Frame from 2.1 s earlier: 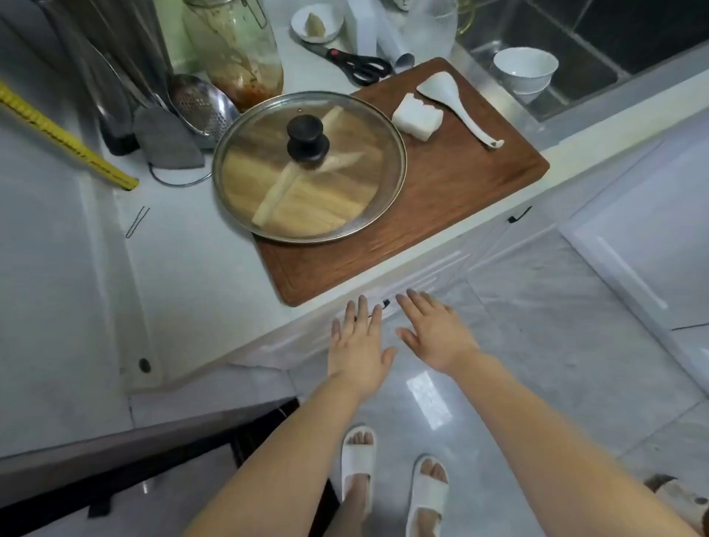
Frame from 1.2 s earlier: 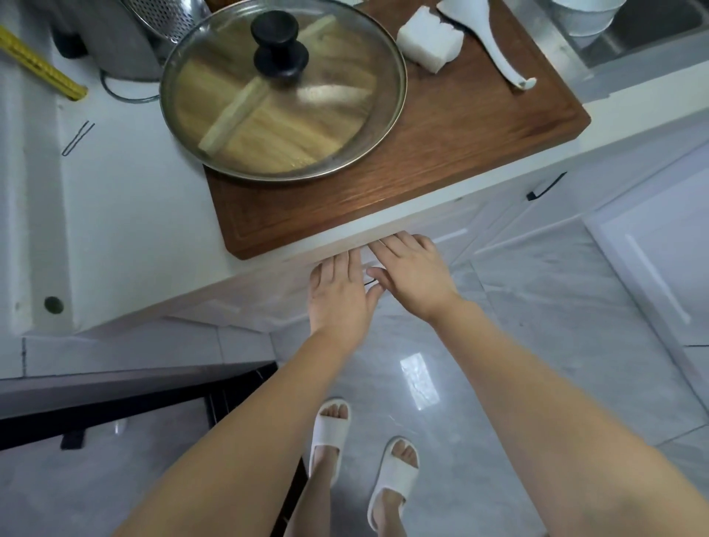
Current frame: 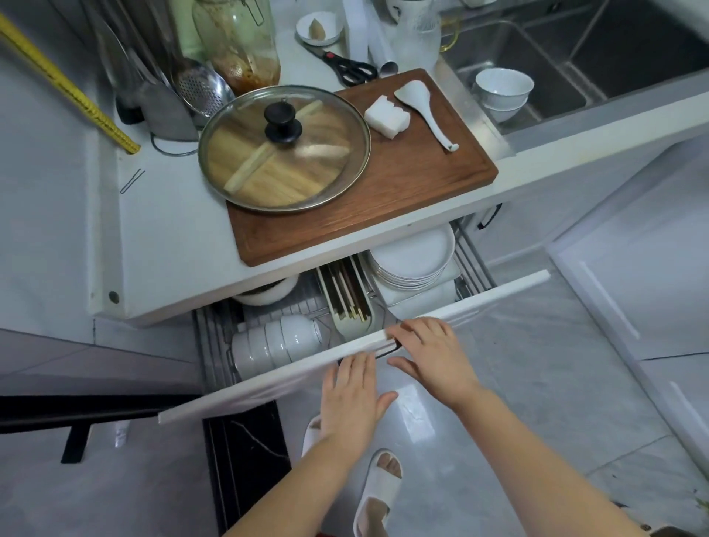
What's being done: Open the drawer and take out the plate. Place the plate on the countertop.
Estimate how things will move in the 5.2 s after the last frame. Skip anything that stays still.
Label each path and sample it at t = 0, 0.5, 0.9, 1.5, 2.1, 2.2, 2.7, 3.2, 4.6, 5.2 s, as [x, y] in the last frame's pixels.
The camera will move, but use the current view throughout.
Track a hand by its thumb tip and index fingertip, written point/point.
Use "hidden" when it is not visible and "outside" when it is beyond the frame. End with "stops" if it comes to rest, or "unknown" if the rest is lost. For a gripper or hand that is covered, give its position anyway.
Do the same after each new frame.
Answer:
white pull-out dish drawer: [349, 327] [355, 338] [356, 352] [381, 352] stops
round white plate: [411, 248] [411, 248] [411, 248] [440, 247] [435, 243] [435, 242] [450, 247] [526, 267] outside outside
left hand: [390, 411]/[362, 372] [367, 384]/[380, 343] [393, 374]/[387, 375] [396, 288]/[390, 275] [385, 276]/[379, 258] [382, 276]/[380, 255] [392, 279]/[392, 258] [438, 276]/[451, 249] outside outside
right hand: [392, 363]/[395, 337] [400, 360]/[404, 353] [408, 362]/[413, 364] [451, 302]/[468, 286] [466, 296]/[467, 283] [467, 295]/[465, 284] [482, 299]/[477, 286] [549, 308]/[539, 295] outside outside

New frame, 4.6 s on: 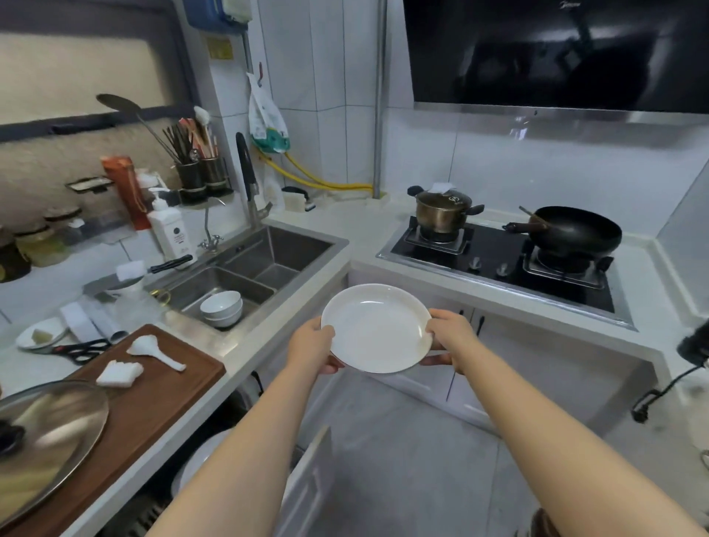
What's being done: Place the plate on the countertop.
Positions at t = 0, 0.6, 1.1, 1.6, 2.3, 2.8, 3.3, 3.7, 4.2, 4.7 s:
round white plate: [377, 328] [385, 287] [380, 264] [392, 242] [373, 228] [365, 213] [359, 202] [344, 201] [335, 199] [336, 208]
left hand: [327, 339]/[338, 322] [342, 292]/[352, 284] [340, 263]/[350, 261] [359, 244]/[367, 243] [344, 228]/[348, 228] [338, 217]/[346, 216] [334, 208]/[341, 205] [322, 202]/[326, 201] [314, 200]/[317, 199] [317, 207]/[319, 207]
right hand: [432, 335]/[413, 317] [433, 294]/[420, 280] [422, 271]/[411, 259] [427, 244]/[413, 234] [404, 230]/[393, 222] [392, 212]/[382, 206] [382, 201]/[373, 194] [366, 200]/[359, 194] [354, 197]/[349, 192] [354, 204]/[351, 202]

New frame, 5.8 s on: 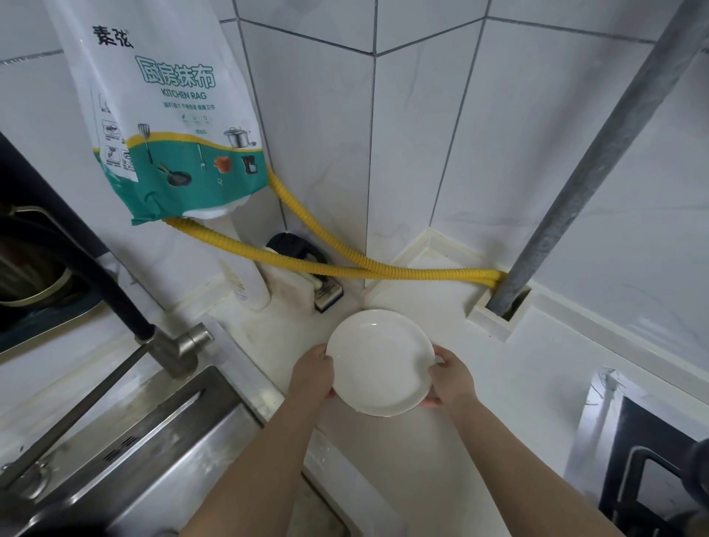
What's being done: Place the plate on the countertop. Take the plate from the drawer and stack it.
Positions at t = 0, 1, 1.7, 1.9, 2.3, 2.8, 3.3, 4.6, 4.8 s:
round white plate: [380, 362] [382, 416] stops
left hand: [326, 357]/[340, 347] [338, 521]/[315, 500] outside unknown
right hand: [432, 367]/[416, 346] [398, 508]/[391, 452] outside unknown

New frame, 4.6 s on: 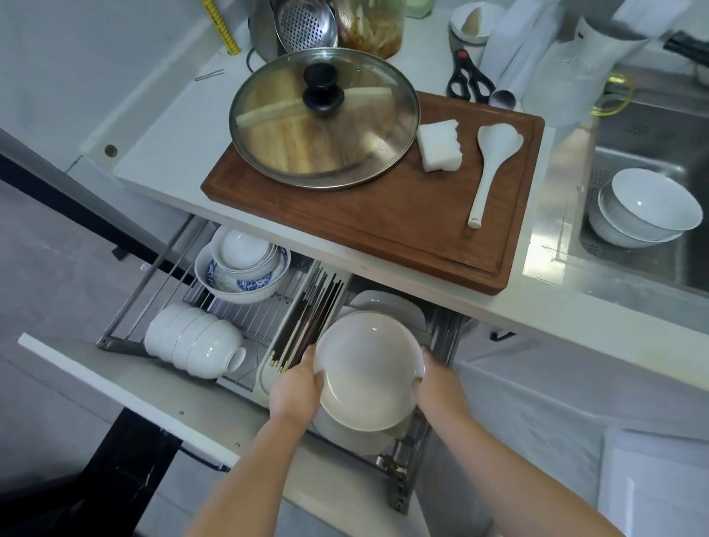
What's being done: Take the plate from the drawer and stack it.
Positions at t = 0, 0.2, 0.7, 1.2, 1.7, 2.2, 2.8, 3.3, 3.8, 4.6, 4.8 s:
round white plate: [369, 371] [366, 375] [335, 336] [499, 219] outside outside outside outside outside outside outside
left hand: [317, 366]/[308, 339] [311, 373]/[304, 343] [253, 343]/[261, 300] [395, 203]/[407, 150] outside outside outside outside outside outside outside
right hand: [422, 374]/[421, 344] [422, 372]/[418, 344] [404, 331]/[394, 294] [614, 239]/[592, 187] outside outside outside outside outside outside outside

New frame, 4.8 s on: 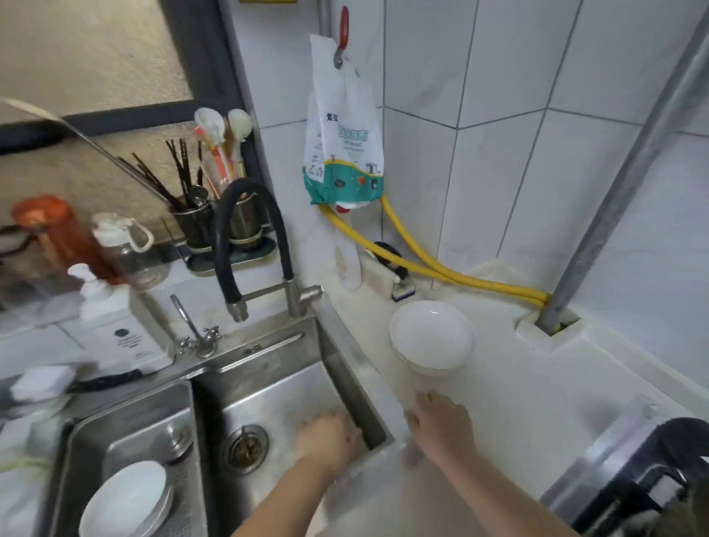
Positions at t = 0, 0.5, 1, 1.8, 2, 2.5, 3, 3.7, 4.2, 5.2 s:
round white plate: outside outside outside outside outside outside outside outside outside [419, 342]
left hand: [357, 427]/[346, 424] outside outside outside outside outside outside outside outside [369, 345]/[373, 333]
right hand: [407, 405]/[418, 398] outside/[270, 534] outside outside outside outside outside outside outside [473, 348]/[468, 340]

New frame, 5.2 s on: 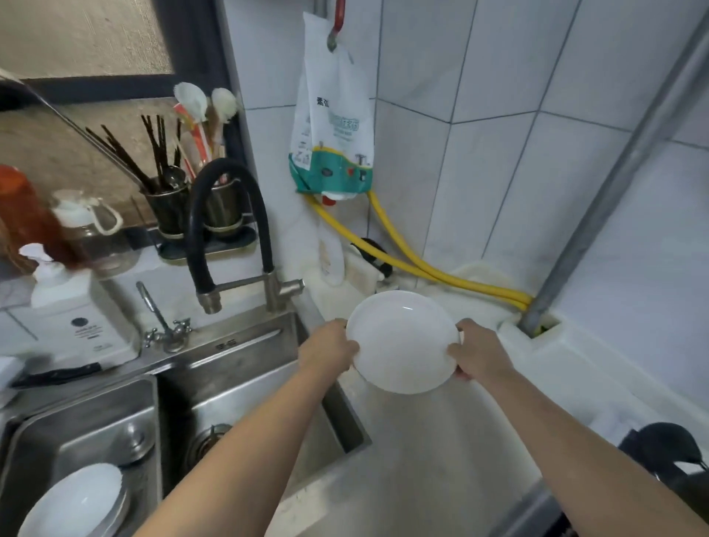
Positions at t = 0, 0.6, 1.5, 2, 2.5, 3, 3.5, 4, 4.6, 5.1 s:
round white plate: [402, 341] [418, 330] [416, 331] [415, 330] [415, 330] [415, 330] hidden hidden hidden hidden
left hand: [350, 342]/[354, 330] [373, 327]/[375, 319] [373, 323]/[377, 317] [372, 333]/[366, 343] [331, 404]/[325, 404] outside outside unknown
right hand: [457, 349]/[451, 339] [465, 338]/[462, 327] [460, 336]/[460, 327] [452, 337]/[461, 339] [393, 390]/[401, 390] outside outside outside outside outside

